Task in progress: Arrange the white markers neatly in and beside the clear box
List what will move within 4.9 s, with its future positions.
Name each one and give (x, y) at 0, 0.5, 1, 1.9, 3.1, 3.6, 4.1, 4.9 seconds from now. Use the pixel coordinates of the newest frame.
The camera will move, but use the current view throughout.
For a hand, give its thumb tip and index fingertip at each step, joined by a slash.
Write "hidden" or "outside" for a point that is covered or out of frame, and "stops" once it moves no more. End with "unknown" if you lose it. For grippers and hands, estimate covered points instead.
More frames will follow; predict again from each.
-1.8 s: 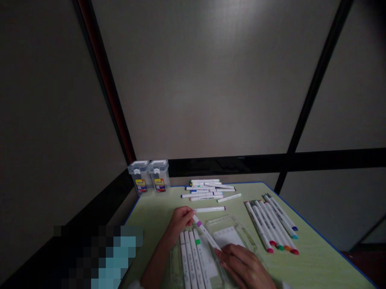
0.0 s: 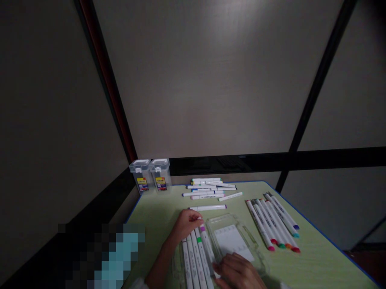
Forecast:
white marker with magenta band: (208, 246) (207, 248) (207, 251) (207, 252) (208, 253) (209, 254) stops
right hand: (217, 279)/(215, 275) (214, 277)/(213, 278) (215, 279)/(211, 276) (213, 278)/(202, 257) (214, 286)/(204, 259) outside/(204, 266) outside/(205, 268) outside/(207, 284)

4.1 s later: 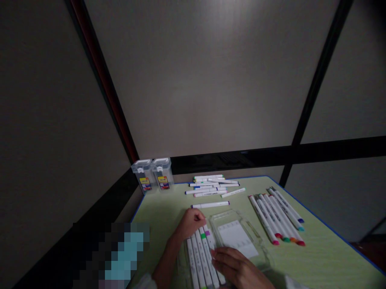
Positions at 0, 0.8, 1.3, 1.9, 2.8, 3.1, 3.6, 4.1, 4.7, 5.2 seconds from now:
white marker with dark purple ends: (210, 205) (210, 205) (210, 205) (210, 205) (210, 205) (210, 205) (212, 205) (210, 204) (205, 202) (202, 200)
left hand: (205, 223)/(202, 224) (206, 224)/(204, 225) (207, 224)/(204, 225) (206, 224)/(204, 225) (194, 207)/(195, 209) (190, 205)/(191, 203) (193, 212)/(196, 208) (193, 209)/(195, 208) (188, 200)/(188, 205) (184, 195)/(185, 204)
right hand: outside/(210, 263) outside/(212, 278) outside/(213, 285) (219, 285)/(214, 287) (218, 283)/(215, 284) (219, 285)/(214, 284) (220, 287)/(215, 284) (220, 287)/(215, 284) outside/(214, 285) outside/(213, 275)

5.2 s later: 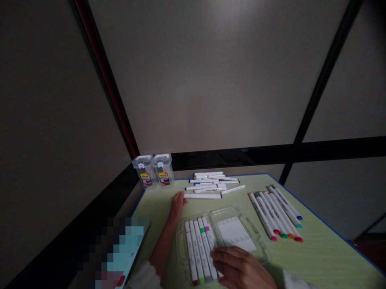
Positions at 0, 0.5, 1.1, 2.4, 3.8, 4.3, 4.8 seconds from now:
white marker with dark purple ends: (202, 196) (199, 196) (199, 203) (202, 219) (208, 237) (211, 236) (211, 243)
left hand: (184, 191)/(185, 199) (181, 189)/(182, 201) (182, 189)/(180, 203) (190, 194)/(184, 205) (204, 200)/(199, 214) (209, 206)/(206, 208) (207, 213)/(203, 213)
right hand: (218, 283)/(212, 268) (221, 285)/(217, 241) (219, 279)/(212, 247) (229, 260)/(214, 243) unknown

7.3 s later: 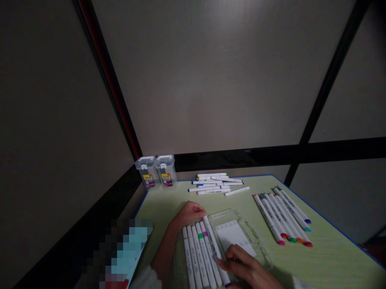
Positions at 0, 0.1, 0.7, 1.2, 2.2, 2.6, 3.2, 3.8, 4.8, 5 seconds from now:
white marker with dark purple ends: (215, 247) (215, 247) (215, 246) (215, 246) (215, 246) (215, 246) (214, 245) (216, 243) (222, 232) (230, 226)
left hand: (207, 216)/(206, 218) (207, 215)/(206, 218) (206, 215)/(206, 216) (206, 214)/(206, 216) (205, 215)/(203, 216) (206, 215)/(206, 214) (205, 212)/(203, 216) (206, 212)/(204, 217) (205, 207)/(205, 214) (206, 208)/(205, 214)
right hand: outside/(216, 267) outside/(216, 266) (225, 288)/(215, 267) (229, 286)/(218, 267) (225, 288)/(219, 264) outside/(218, 263) (223, 285)/(215, 259) outside/(216, 263) (232, 265)/(226, 262) (235, 253)/(229, 249)

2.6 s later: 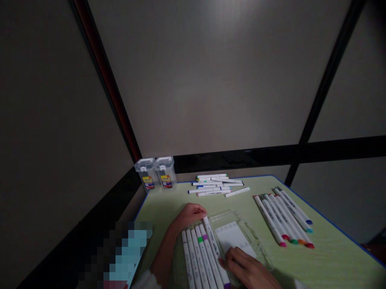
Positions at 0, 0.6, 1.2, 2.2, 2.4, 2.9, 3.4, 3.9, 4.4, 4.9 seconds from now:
white marker with dark purple ends: (215, 249) (215, 248) (216, 246) (222, 234) (231, 228) (247, 223) (255, 218) (258, 215) stops
left hand: (206, 217)/(207, 216) (205, 214)/(203, 218) (206, 214)/(204, 219) stops
right hand: outside/(219, 266) outside/(215, 263) outside/(217, 267) (232, 269)/(227, 265) (236, 256)/(230, 252) (252, 242)/(241, 238) (267, 240)/(256, 240) (257, 241)/(259, 234) stops

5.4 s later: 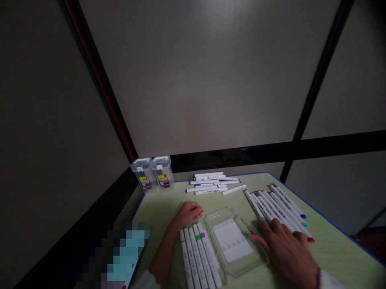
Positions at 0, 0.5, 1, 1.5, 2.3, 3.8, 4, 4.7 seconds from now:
white marker with mint green band: (235, 189) (235, 189) (235, 189) (235, 189) (235, 189) (220, 202) (211, 206) (207, 211)
left hand: (203, 209)/(202, 214) (203, 209)/(201, 214) (203, 209)/(202, 214) (204, 209)/(202, 215) (207, 210)/(208, 213) (207, 205)/(210, 207) (198, 209)/(201, 211) (193, 214)/(196, 214)
right hand: (253, 235)/(261, 231) (255, 236)/(261, 231) (254, 235)/(261, 231) (255, 233)/(250, 238) (242, 252)/(242, 264) (235, 259)/(239, 269) (236, 256)/(238, 266) (230, 246)/(229, 253)

